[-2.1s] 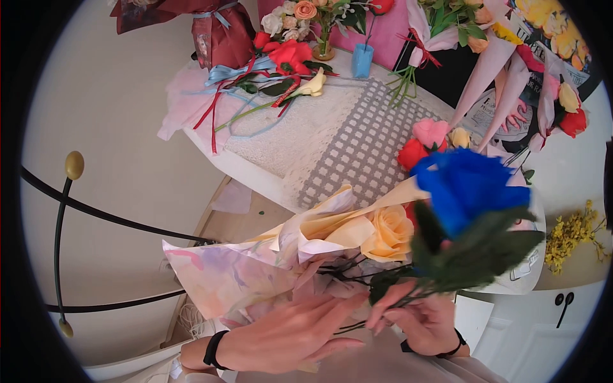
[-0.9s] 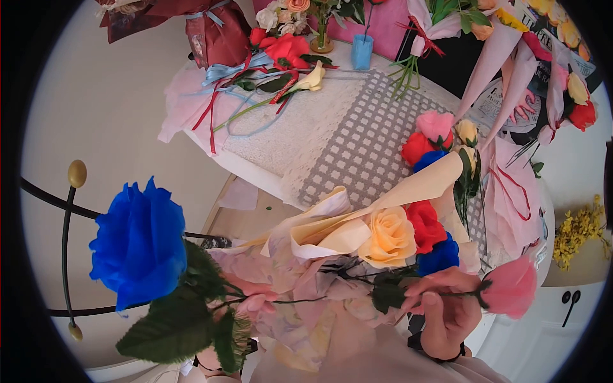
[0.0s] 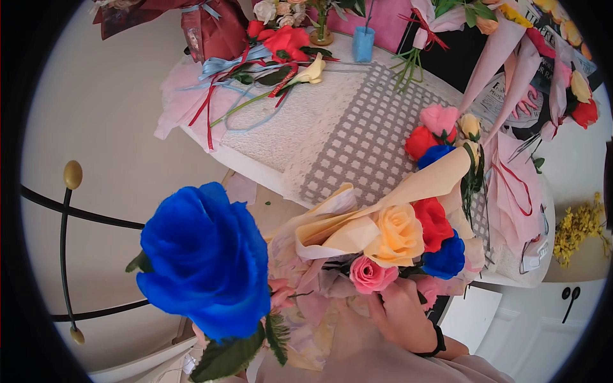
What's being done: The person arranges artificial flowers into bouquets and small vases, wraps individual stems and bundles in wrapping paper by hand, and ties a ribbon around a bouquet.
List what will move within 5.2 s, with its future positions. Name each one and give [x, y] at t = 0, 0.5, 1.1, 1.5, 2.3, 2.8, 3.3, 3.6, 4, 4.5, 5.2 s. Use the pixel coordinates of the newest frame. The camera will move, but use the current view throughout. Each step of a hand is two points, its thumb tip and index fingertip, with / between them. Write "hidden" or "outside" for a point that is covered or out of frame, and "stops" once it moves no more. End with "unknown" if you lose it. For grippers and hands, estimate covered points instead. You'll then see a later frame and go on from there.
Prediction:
paper-wrapped rose bouquet: [345, 257] [343, 255] [341, 253] [359, 246] [355, 242] [349, 251] [349, 255] [353, 256] stops
blue rose with leaves: [205, 260] [222, 266] [205, 279] [312, 279] [322, 264] [285, 262] [307, 263] [315, 264] [325, 260] [331, 264] [323, 265]
pink rose: [373, 274] [368, 273] [379, 268] [380, 268] [377, 265] [352, 262] [367, 264] [370, 264] [375, 264] [377, 266] [373, 270]
peach rose: [469, 124] [469, 124] [469, 124] [469, 124] [469, 124] [469, 124] [479, 121] [529, 152] [603, 234] [513, 281] [328, 330]
left hand: [275, 285]/[267, 263] [294, 288]/[288, 263] [311, 299]/[308, 273] [321, 310]/[323, 284] [339, 304]/[335, 277] [293, 277]/[294, 258] [316, 281]/[305, 271] [316, 283]/[304, 268] [326, 287]/[312, 268] [326, 287]/[304, 268] [321, 280]/[297, 250]
right hand: [366, 296]/[360, 284] [366, 294]/[376, 265] [352, 318]/[358, 308] [357, 315]/[358, 307] [340, 311]/[333, 293] [516, 219]/[521, 208] [504, 211]/[502, 207] [539, 240]/[541, 232] [452, 295]/[465, 281] [378, 304]/[380, 296] [334, 328]/[329, 302]

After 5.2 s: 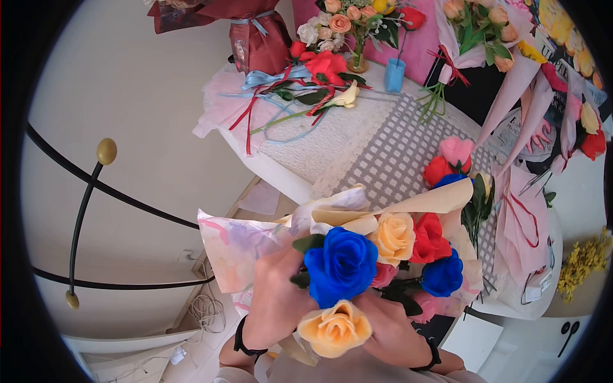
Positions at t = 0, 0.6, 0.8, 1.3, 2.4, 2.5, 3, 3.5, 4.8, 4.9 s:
paper-wrapped rose bouquet: [369, 263] [371, 261] [367, 260] [354, 261] [349, 264] [348, 263] [353, 263] [351, 261] [361, 262] [361, 262]
blue rose with leaves: [341, 266] [349, 260] [343, 261] [315, 257] [294, 264] [295, 264] [299, 264] [300, 261] [348, 256] [351, 256]
pink rose: [384, 275] [390, 268] [387, 269] [370, 271] [349, 273] [349, 272] [353, 272] [355, 272] [388, 266] [389, 267]
peach rose: [334, 328] [315, 295] [302, 288] [272, 268] [254, 271] [255, 270] [258, 271] [258, 268] [301, 266] [304, 266]
red rose: [466, 164] [466, 164] [466, 164] [466, 164] [486, 129] [502, 117] hidden [495, 117] hidden hidden
peach rose with leaves: [483, 183] [483, 183] [483, 183] [483, 183] [503, 157] [517, 148] [506, 152] [495, 155] [477, 172] [477, 172]
left hand: [337, 280]/[320, 250] [316, 306]/[306, 264] [328, 305]/[313, 271] [299, 276]/[283, 256] [286, 275]/[258, 241] [288, 274]/[259, 241] [294, 270]/[285, 249] [287, 269]/[275, 244] [314, 280]/[310, 263] [314, 282]/[311, 265]
right hand: [340, 328]/[341, 302] [339, 300]/[337, 279] [332, 299]/[332, 277] [342, 348]/[339, 338] [496, 231]/[502, 231] [506, 223]/[511, 222] [557, 199]/[561, 201] [512, 224]/[514, 226] [501, 336]/[540, 293] [445, 311]/[476, 294]

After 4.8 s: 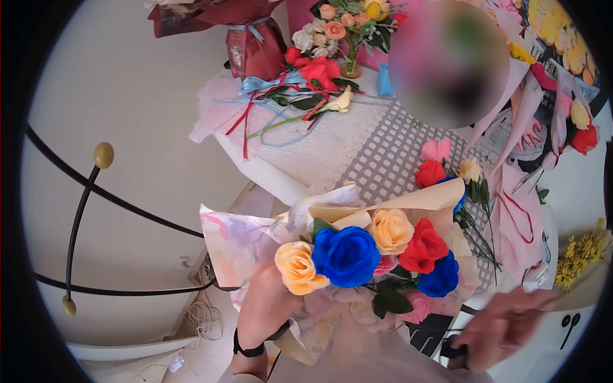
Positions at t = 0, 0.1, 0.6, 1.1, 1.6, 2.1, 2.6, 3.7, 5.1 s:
paper-wrapped rose bouquet: [359, 260] [359, 260] [361, 260] [361, 260] [359, 259] [357, 265] [357, 264] [350, 269] [346, 265]
blue rose with leaves: [346, 256] [349, 255] [357, 254] [356, 254] [354, 253] [345, 261] [351, 257] [338, 264] [331, 261]
peach rose: [300, 267] [302, 268] [313, 267] [311, 267] [301, 262] [297, 269] [304, 267] [287, 258] [281, 247]
red rose: [597, 226] hidden [475, 296] [416, 304] [330, 297] [284, 343] [433, 305] [268, 309] [245, 278]
peach rose with leaves: [469, 170] [469, 170] [469, 170] [469, 170] [469, 170] [469, 170] [469, 170] [469, 170] [586, 151]
left hand: [314, 280]/[309, 263] [314, 282]/[311, 265] [309, 281]/[314, 271] [307, 281]/[314, 269] [323, 289]/[318, 272] [294, 279]/[299, 263] [313, 281]/[308, 267] [295, 295]/[287, 287] [300, 279]/[292, 270]
right hand: [501, 325]/[537, 282] [444, 304]/[474, 285] [376, 300]/[381, 290] [366, 305]/[355, 286] [335, 309]/[334, 286] [330, 320]/[323, 301] [337, 314]/[340, 288] [326, 302]/[320, 285] [543, 238]/[543, 234]

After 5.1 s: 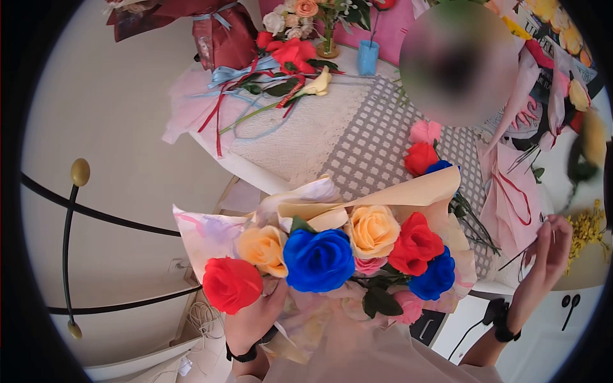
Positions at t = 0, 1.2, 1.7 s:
blue rose with leaves: [319, 259] [330, 241] [326, 245]
peach rose: [263, 249] [276, 239] [272, 244]
red rose: [232, 283] [252, 266] [239, 276]
peach rose with leaves: [593, 139] [335, 288] [294, 306]
left hand: [287, 282]/[278, 273] [295, 290]/[290, 268] [285, 315]/[268, 286]
right hand: [546, 227]/[545, 223] [335, 315]/[321, 298] [323, 302]/[312, 280]

